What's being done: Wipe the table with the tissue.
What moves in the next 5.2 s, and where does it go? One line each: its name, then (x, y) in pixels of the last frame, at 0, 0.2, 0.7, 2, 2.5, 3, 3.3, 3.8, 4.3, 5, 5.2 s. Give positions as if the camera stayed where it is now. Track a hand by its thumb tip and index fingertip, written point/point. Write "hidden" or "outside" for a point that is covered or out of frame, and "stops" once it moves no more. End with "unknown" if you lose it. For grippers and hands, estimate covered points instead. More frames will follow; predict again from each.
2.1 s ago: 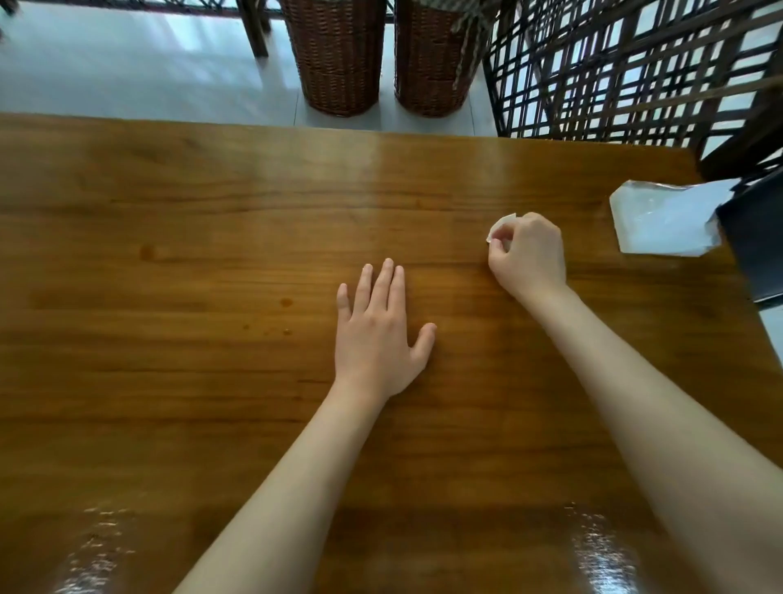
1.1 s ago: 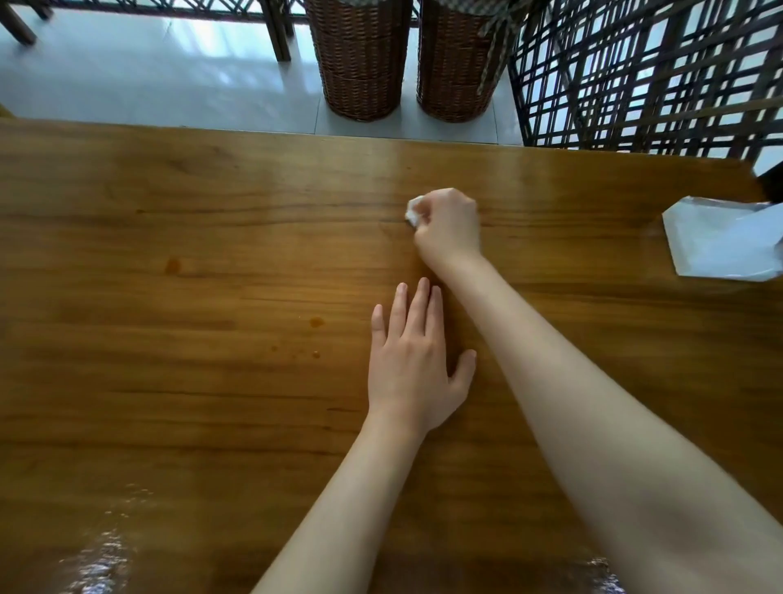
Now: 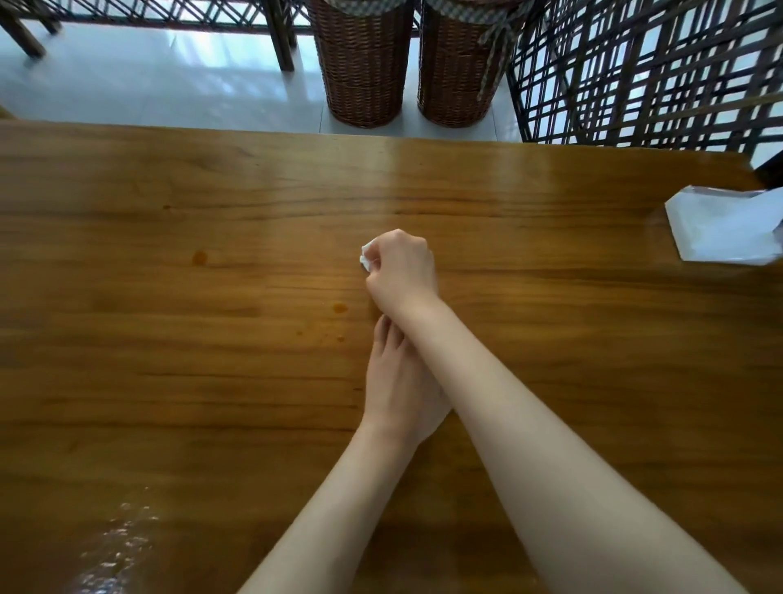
crumpled white tissue: (367, 257) (355, 274) (305, 326) (243, 293) (199, 303) (187, 267) (227, 231) (69, 207) (216, 162) (131, 207) (119, 220)
left hand: (453, 358)/(440, 309) (395, 380)/(378, 338) (322, 448)/(234, 396) (160, 364)/(103, 293) (128, 326)/(93, 258) (141, 310)/(106, 246) (133, 303)/(101, 245) (128, 297)/(111, 253) (136, 301)/(112, 254) (131, 301)/(106, 248) (130, 299)/(106, 247)
right hand: (378, 260)/(364, 254) (363, 275)/(350, 265) (314, 327)/(300, 316) (257, 297)/(249, 279) (200, 302)/(205, 297) (206, 263)/(198, 260) (241, 235)/(244, 236) (84, 198)/(81, 205) (230, 161)/(223, 159) (140, 201)/(141, 200) (131, 212)/(130, 215)

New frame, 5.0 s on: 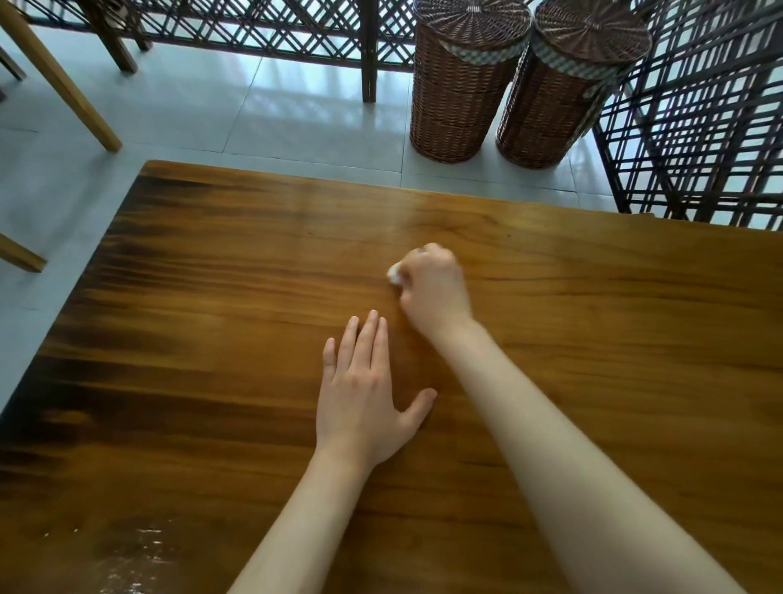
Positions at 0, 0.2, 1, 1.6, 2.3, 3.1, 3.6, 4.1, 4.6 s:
crumpled white tissue: (395, 273) (389, 287) (524, 296) (465, 385) (472, 591) outside outside outside (438, 539)
left hand: (434, 380)/(383, 316) (435, 378)/(385, 316) (436, 381)/(382, 316) (429, 397)/(371, 325) outside/(287, 569) outside outside/(235, 584) outside/(238, 589) outside/(236, 592)
right hand: (412, 269)/(400, 266) (407, 282)/(395, 282) (544, 300)/(530, 287) (475, 390)/(461, 372) outside/(466, 576) outside outside outside (456, 554)/(445, 532)

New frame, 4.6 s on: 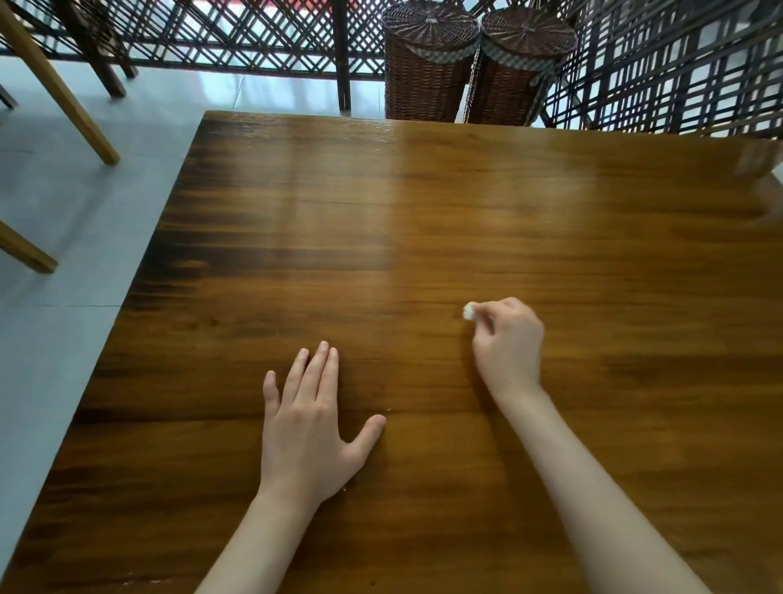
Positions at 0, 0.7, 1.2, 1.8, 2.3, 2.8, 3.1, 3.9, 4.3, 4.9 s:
crumpled white tissue: (470, 311) (420, 322) (390, 386) (416, 380) (267, 352) (211, 302) (188, 321) (287, 356) (360, 408) (347, 510)
left hand: (382, 413)/(333, 362) (382, 412)/(333, 360) (382, 407)/(336, 347) (255, 432)/(207, 374) (215, 424)/(170, 368) (201, 396)/(160, 341) (200, 396)/(160, 344) (226, 471)/(173, 404) (307, 512)/(252, 433) (306, 503)/(255, 434)
right hand: (484, 313)/(474, 309) (429, 318)/(423, 316) (394, 385)/(388, 379) (419, 375)/(418, 372) (274, 345)/(274, 337) (214, 296)/(214, 283) (193, 317)/(184, 310) (312, 356)/(286, 351) (383, 403)/(360, 399) (359, 511)/(336, 498)

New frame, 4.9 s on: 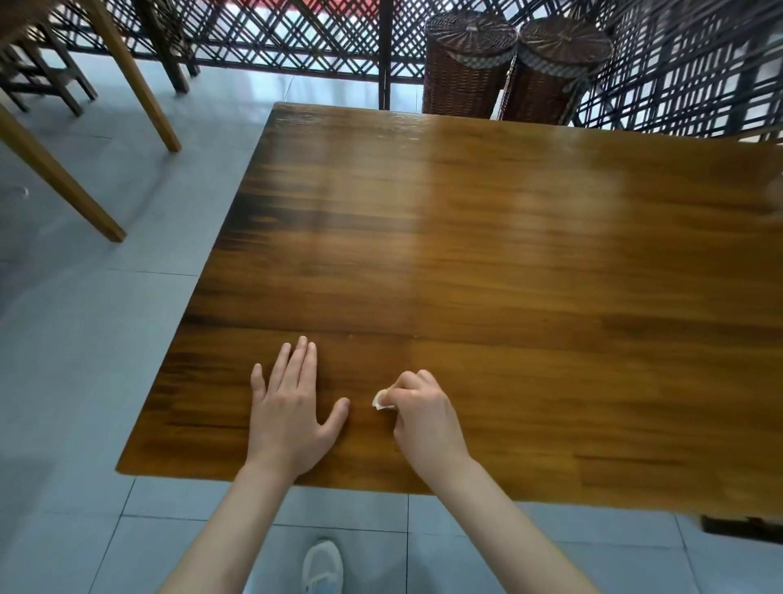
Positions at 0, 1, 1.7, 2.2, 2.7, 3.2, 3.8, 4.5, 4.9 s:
crumpled white tissue: (382, 399) (487, 370) outside outside outside outside outside outside outside
left hand: (350, 393)/(313, 344) (400, 372)/(367, 313) (674, 430)/(623, 339) outside outside outside outside outside outside
right hand: (391, 400)/(373, 391) (506, 370)/(485, 357) outside outside outside outside outside outside outside

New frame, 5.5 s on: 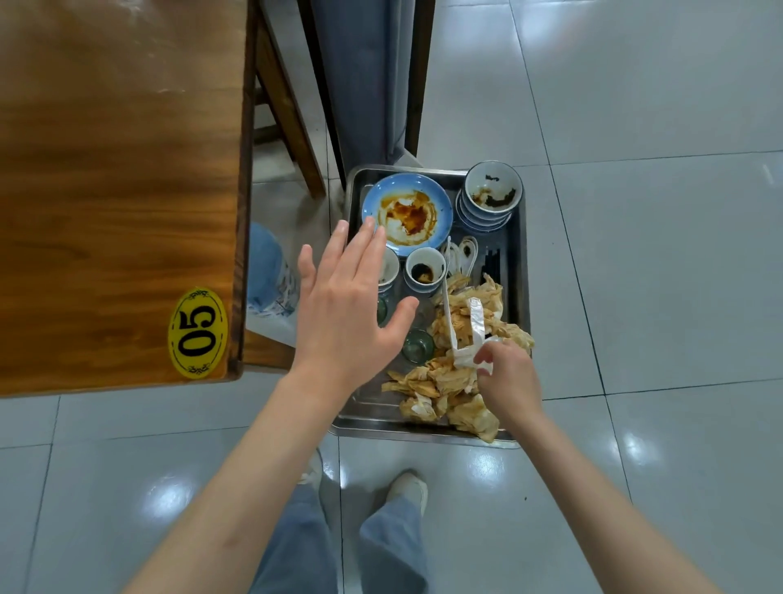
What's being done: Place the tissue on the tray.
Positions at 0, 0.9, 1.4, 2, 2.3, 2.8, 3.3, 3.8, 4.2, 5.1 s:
white plastic tissue pack: outside outside outside outside outside outside (224, 37) (381, 202) (467, 280) (475, 275)
left hand: (414, 290)/(380, 219) (23, 101)/outside outside (39, 37)/outside (26, 27)/outside (42, 47)/(20, 5) (47, 137)/(20, 87) (235, 246)/(181, 178) (354, 335)/(306, 256) (448, 324)/(380, 305)
right hand: (478, 366)/(474, 358) (166, 124)/(195, 66) (65, 48)/outside outside outside outside (259, 89)/(264, 84) (420, 243)/(422, 238) (503, 324)/(503, 322) (521, 278)/(516, 278)

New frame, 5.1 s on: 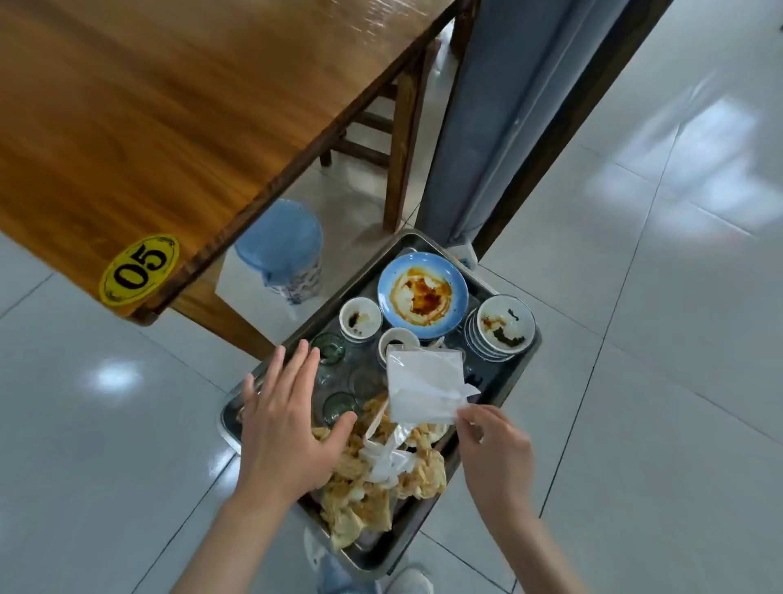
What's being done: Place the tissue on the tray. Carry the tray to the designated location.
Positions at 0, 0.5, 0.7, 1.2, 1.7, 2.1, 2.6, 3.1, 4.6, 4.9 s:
white plastic tissue pack: (426, 385) (439, 316) (447, 283) (420, 286) stops
metal tray of dirty dishes: (382, 398) (382, 398) (382, 398) (382, 398) (382, 398) (382, 398) (397, 374) (398, 377) (394, 382) (394, 383)
left hand: (353, 410)/(318, 351) (381, 369)/(326, 336) (395, 352)/(337, 330) (392, 378)/(332, 363) (363, 391)/(310, 385) (314, 458)/(276, 453) (298, 456)/(267, 459) (292, 458)/(268, 463) (294, 465)/(260, 470) (294, 474)/(264, 472)
right hand: (459, 417)/(456, 415) (475, 330)/(468, 329) (485, 292)/(478, 293) (451, 276)/(450, 277) (455, 271)/(448, 267) (464, 274)/(468, 263) (473, 279)/(468, 278) (474, 282)/(468, 277) (477, 279)/(467, 267) (473, 276)/(468, 270)

